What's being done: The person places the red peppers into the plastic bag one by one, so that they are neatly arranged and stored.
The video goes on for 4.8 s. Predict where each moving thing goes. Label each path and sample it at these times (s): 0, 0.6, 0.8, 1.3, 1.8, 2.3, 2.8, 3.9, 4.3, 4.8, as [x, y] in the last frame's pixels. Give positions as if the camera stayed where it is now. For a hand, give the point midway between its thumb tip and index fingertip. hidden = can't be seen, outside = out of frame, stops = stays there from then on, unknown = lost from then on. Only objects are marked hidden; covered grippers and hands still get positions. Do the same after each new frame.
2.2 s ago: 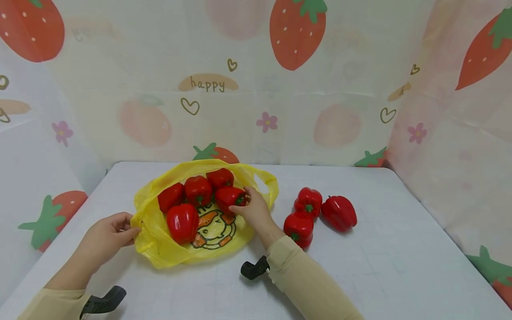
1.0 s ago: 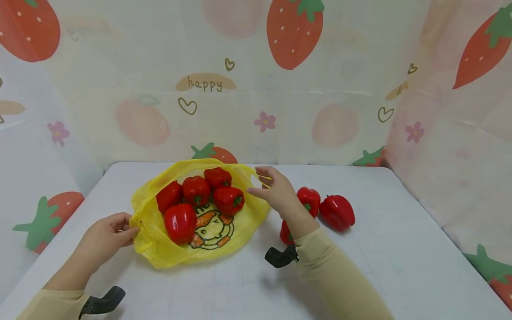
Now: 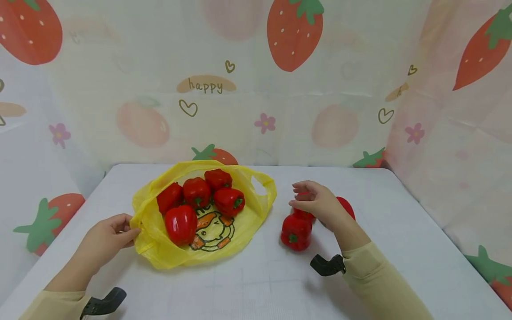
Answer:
red bell pepper: [296, 231] [296, 231] [296, 231] [296, 233] [294, 236] [294, 239] [293, 241] [262, 218] [243, 213] [220, 219]
right hand: [285, 192] [297, 208] [296, 211] [294, 220] [291, 223] [290, 226] [289, 228] [261, 210] [243, 205] [220, 211]

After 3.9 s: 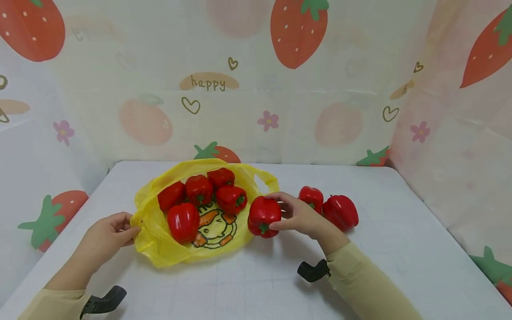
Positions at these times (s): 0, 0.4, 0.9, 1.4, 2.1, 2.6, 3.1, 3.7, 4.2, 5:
red bell pepper: [265, 217] [246, 211] [223, 217] [213, 227] [212, 228] [211, 223] stops
right hand: [263, 208] [246, 203] [223, 209] [214, 216] [216, 216] [220, 219] [221, 217] [226, 212] [238, 200] [286, 182]

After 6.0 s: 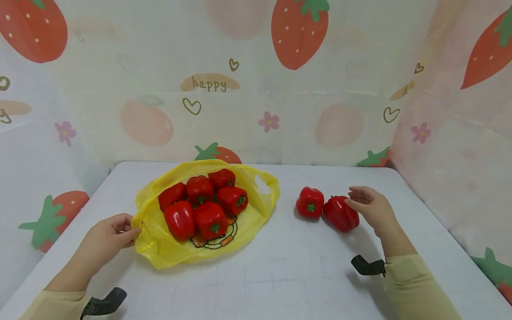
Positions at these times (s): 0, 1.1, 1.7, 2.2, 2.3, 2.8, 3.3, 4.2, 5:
red bell pepper: [341, 213] [338, 215] [337, 214] [341, 208] [343, 206] [336, 192] [289, 186] [219, 189] [197, 191]
right hand: [338, 190] [329, 208] [332, 207] [338, 201] [340, 199] [333, 187] [289, 182] [222, 184] [203, 185]

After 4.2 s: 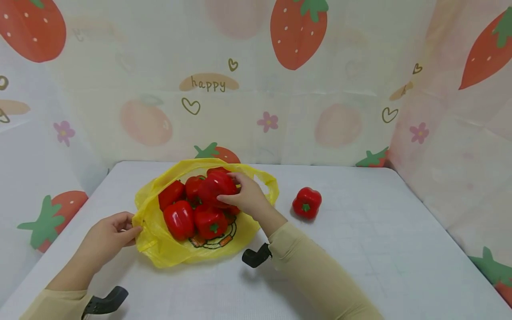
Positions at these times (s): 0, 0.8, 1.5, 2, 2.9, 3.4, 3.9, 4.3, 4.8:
red bell pepper: [218, 189] [196, 191] stops
right hand: [221, 184] [203, 185] [203, 187] [211, 183] [239, 176] [266, 175] [294, 177] [309, 185] [308, 192]

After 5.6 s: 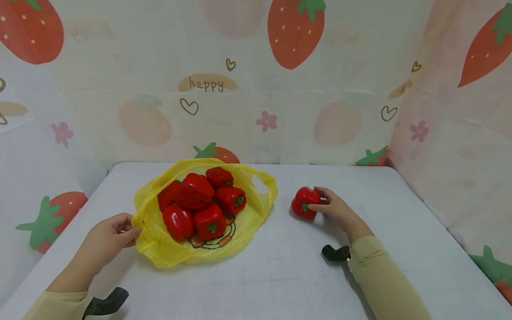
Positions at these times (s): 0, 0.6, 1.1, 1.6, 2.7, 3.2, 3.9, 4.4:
red bell pepper: [306, 203] [305, 201] [305, 199] [305, 199] [307, 195] [308, 187] [287, 177] [253, 183]
right hand: [304, 194] [304, 194] [308, 191] [302, 193] [309, 190] [310, 182] [291, 174] [259, 179]

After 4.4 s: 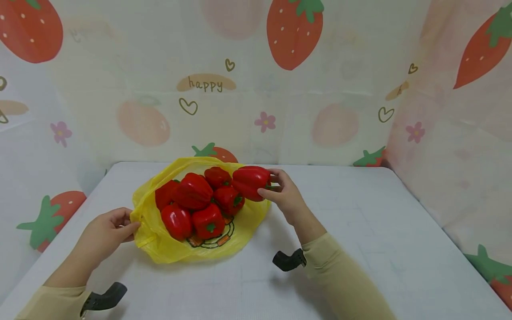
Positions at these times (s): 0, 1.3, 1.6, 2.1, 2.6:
red bell pepper: [252, 182] [217, 181] stops
right hand: [258, 179] [225, 179] [223, 182] [229, 182] [249, 175]

